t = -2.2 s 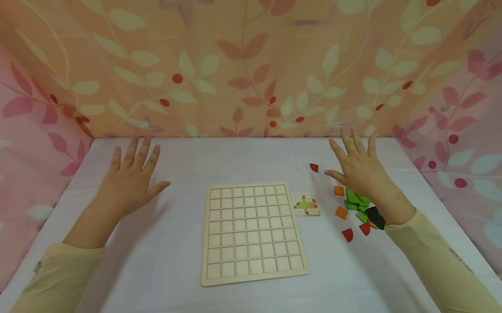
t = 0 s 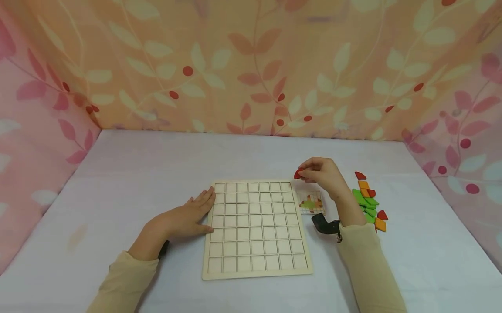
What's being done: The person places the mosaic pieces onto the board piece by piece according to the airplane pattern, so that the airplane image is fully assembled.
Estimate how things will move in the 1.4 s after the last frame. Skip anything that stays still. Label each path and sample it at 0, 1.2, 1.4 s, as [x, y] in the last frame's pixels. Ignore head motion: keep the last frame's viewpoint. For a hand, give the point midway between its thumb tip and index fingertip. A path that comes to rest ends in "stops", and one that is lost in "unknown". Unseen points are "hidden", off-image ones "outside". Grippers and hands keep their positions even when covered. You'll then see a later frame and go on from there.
red quarter-circle piece: [299, 174] [254, 198] [254, 198]
right hand: [299, 171] [255, 196] [255, 196]

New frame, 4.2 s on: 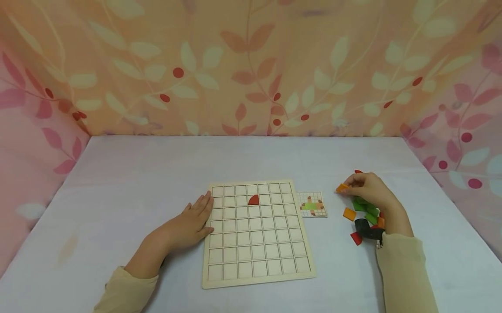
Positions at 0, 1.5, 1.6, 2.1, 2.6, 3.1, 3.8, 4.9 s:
orange square piece: [342, 189] [293, 193] [291, 193] [272, 198] [259, 204] [255, 210] stops
right hand: [343, 191] [292, 195] [289, 195] [271, 200] [257, 207] [256, 209] [256, 212] [286, 197]

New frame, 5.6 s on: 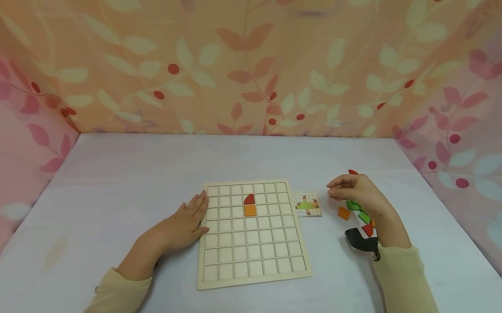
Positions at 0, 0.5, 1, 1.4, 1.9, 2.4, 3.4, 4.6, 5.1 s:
red quarter-circle piece: [367, 191] [367, 191] [367, 191] [367, 191] [367, 189] [367, 191] [363, 185] [328, 183] [307, 192]
right hand: [329, 191] [366, 185] [373, 187] [372, 187] [369, 188] [369, 192] [365, 183] [327, 180] [306, 189]

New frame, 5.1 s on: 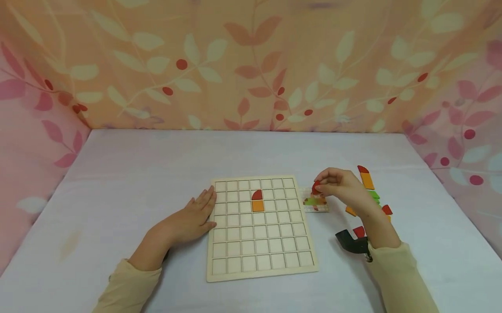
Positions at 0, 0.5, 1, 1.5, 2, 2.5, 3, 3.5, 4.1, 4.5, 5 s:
red quarter-circle piece: [315, 188] [282, 196] [246, 216] [237, 217] [234, 220] stops
right hand: [314, 186] [281, 196] [246, 215] [237, 216] [235, 219] [235, 219] [235, 219] [247, 215] [300, 200] [328, 192] [354, 187]

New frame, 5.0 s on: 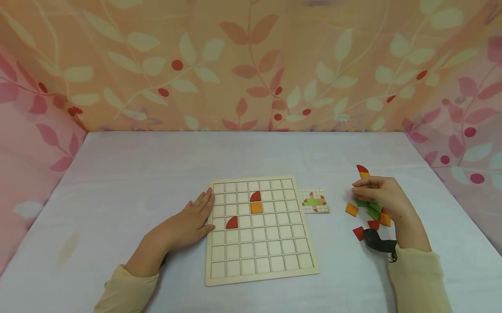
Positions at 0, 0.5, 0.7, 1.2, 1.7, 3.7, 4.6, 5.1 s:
green square piece: [361, 193] [361, 193] [361, 193] [360, 193] [360, 196] [323, 193] [283, 209] [262, 216]
right hand: [354, 187] [367, 189] [366, 190] [365, 192] [364, 195] [328, 191] [285, 209] [263, 216]

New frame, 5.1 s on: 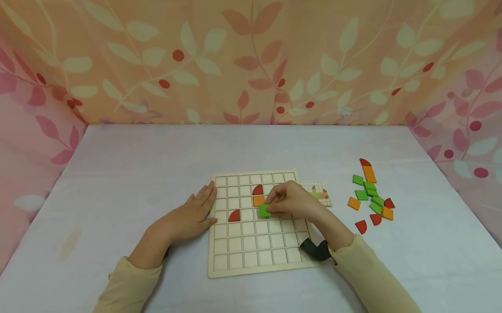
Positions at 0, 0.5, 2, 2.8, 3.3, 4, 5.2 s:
green square piece: [264, 210] [251, 214] [247, 215] stops
right hand: [265, 210] [253, 213] [256, 210] [317, 189] [358, 181] [376, 184] [372, 187]

